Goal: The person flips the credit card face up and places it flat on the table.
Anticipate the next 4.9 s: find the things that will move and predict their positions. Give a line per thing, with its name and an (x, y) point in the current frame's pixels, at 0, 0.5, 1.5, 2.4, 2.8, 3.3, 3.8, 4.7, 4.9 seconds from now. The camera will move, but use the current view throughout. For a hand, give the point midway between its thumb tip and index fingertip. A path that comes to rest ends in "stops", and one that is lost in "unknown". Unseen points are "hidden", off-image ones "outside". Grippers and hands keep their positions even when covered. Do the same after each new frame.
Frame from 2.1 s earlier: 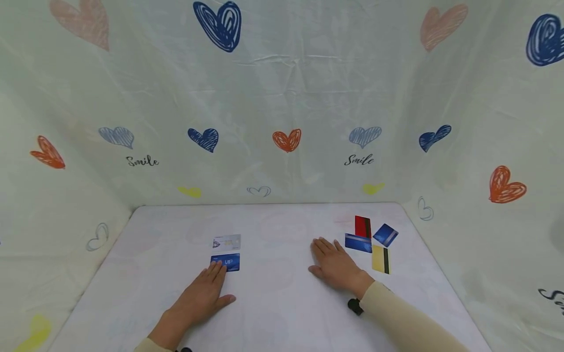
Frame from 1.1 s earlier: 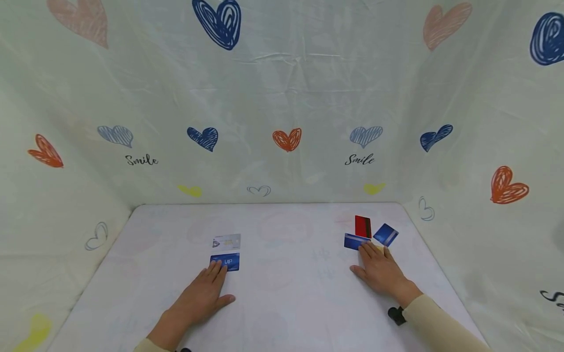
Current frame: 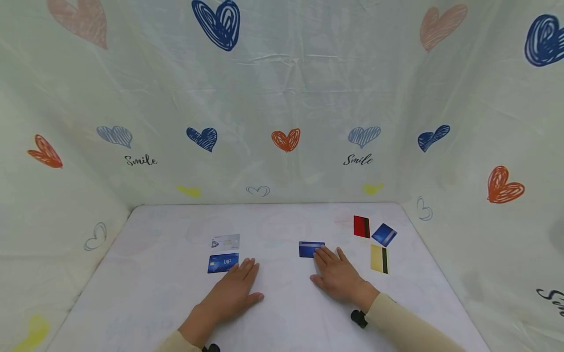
blue credit card: (311, 249) (285, 259) (280, 265) (280, 265) (280, 266) (279, 265) (281, 262) stops
left hand: (257, 284) (280, 287) (270, 271) (270, 271) (269, 271) (266, 268) (272, 264) (283, 265) (283, 266)
right hand: (311, 270) (284, 282) (287, 267) (286, 268) stops

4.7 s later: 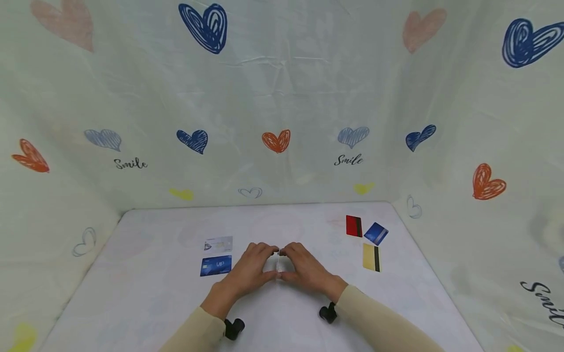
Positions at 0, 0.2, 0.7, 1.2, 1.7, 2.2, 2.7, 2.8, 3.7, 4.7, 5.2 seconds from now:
blue credit card: (279, 262) (278, 263) (271, 261) (273, 264) (274, 263) (275, 264) (274, 263) (274, 263) (274, 264) (268, 260) (260, 249)
left hand: (275, 266) (275, 267) (264, 266) (263, 268) (261, 268) (261, 268) (260, 268) (260, 268) (260, 269) (269, 285) (262, 274)

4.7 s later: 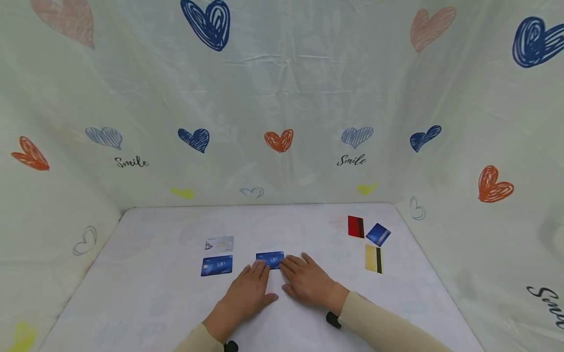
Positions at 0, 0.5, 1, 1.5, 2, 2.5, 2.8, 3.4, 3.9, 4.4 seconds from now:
blue credit card: (270, 260) (262, 250) (257, 243) stops
left hand: (270, 286) (263, 274) (260, 267) stops
right hand: (278, 280) (270, 267) (264, 260) (261, 258) unknown

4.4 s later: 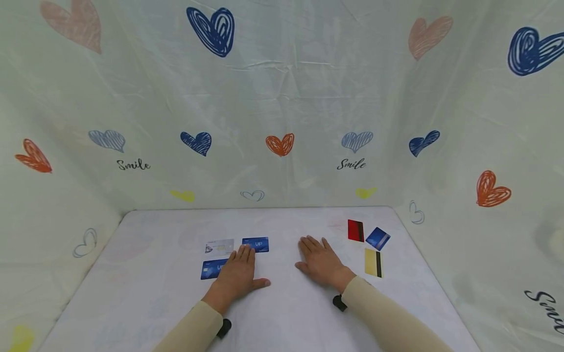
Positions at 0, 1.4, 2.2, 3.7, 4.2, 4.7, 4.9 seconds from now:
red credit card: (356, 231) (332, 236) (292, 265) (271, 278) stops
left hand: (258, 269) (258, 268) (279, 278) (263, 298) (261, 283) stops
right hand: (296, 257) (322, 259) (289, 300) (280, 294) (278, 277) stops

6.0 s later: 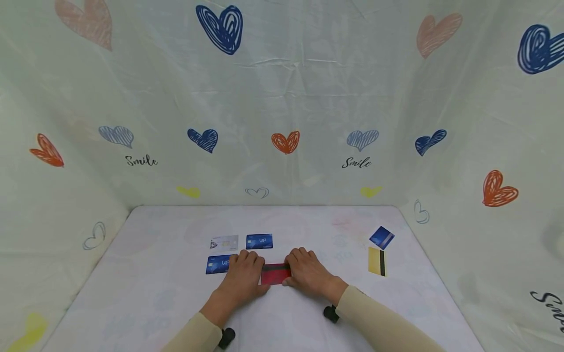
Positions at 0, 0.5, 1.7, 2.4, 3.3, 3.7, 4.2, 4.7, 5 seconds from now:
red credit card: (276, 274) (275, 272) (277, 263) (277, 262) (271, 257) (272, 263) (275, 267) (273, 271) (273, 272)
left hand: (263, 279) (263, 275) (271, 266) (273, 265) (266, 263) (263, 265) (264, 271) (262, 276) (261, 277)
right hand: (282, 277) (282, 275) (279, 269) (275, 266) (277, 259) (274, 266) (279, 269) stops

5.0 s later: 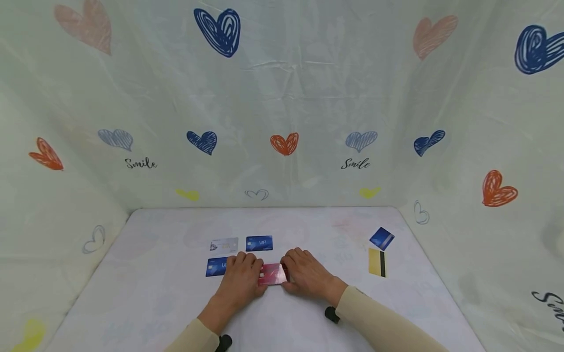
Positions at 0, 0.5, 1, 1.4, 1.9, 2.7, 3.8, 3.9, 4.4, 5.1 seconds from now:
red credit card: (273, 274) (272, 275) (273, 275) (273, 275) (275, 275) (270, 273) (260, 264) stops
left hand: (260, 279) (260, 279) (260, 280) (259, 280) (263, 285) (271, 298) (265, 294) stops
right hand: (279, 276) (278, 277) (278, 278) (278, 277) (279, 277) (280, 294) (268, 280) stops

